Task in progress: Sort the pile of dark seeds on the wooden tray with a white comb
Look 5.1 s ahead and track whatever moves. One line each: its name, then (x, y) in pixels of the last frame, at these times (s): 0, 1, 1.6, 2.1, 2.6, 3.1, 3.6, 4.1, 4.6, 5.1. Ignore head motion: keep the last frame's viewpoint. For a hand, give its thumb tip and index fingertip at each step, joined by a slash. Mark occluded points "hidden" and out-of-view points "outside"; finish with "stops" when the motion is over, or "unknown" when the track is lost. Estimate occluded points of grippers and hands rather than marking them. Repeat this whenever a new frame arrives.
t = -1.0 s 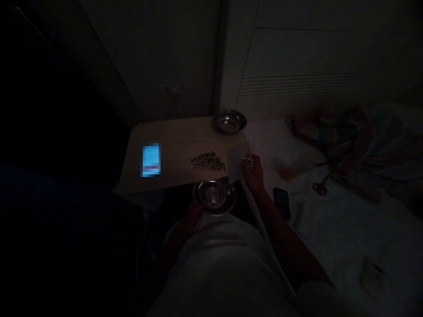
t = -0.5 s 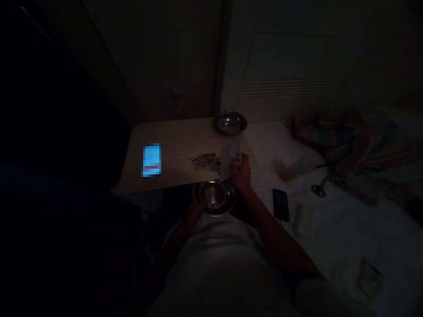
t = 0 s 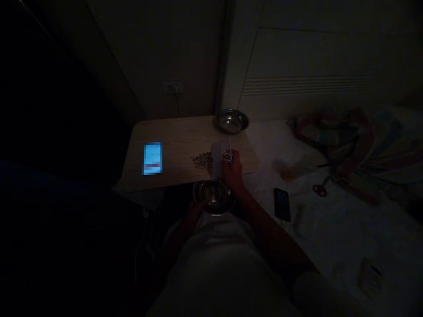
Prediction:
white slotted comb: (221, 158) (229, 149) (225, 174) (236, 171) (234, 175) (227, 169) (233, 166) (244, 158) (236, 154) (208, 153)
right hand: (224, 159)/(227, 152) (233, 155)/(235, 145) (232, 177)/(229, 173) (242, 173)/(240, 170) (238, 176)/(236, 176) (232, 169)/(228, 168) (235, 165)/(232, 164) (252, 160)/(249, 157) (242, 155)/(239, 152) (215, 151)/(211, 149)

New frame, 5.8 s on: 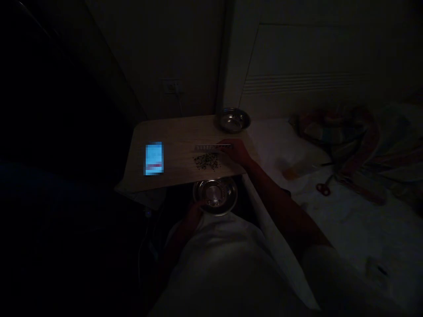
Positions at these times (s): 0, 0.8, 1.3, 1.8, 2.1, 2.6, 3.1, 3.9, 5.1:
white slotted comb: (212, 149) (192, 129) (193, 135) (208, 134) (211, 132) (215, 132) (220, 135) (223, 139) (233, 164)
right hand: (218, 149)/(216, 147) (203, 133)/(203, 126) (195, 134)/(198, 129) (212, 134)/(214, 125) (214, 131)/(217, 122) (218, 133)/(221, 124) (223, 136)/(225, 126) (230, 141)/(224, 133) (248, 163)/(237, 160)

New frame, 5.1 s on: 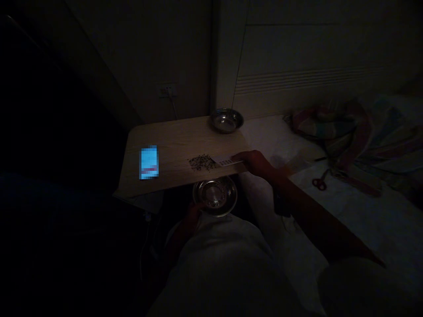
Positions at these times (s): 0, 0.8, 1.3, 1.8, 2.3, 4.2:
white slotted comb: (228, 164) (233, 146) (242, 160) (231, 173) (234, 178) hidden
right hand: (243, 162)/(232, 159) (245, 150)/(241, 143) (255, 166)/(248, 159) (244, 180)/(236, 172) (248, 184)/(237, 177) unknown

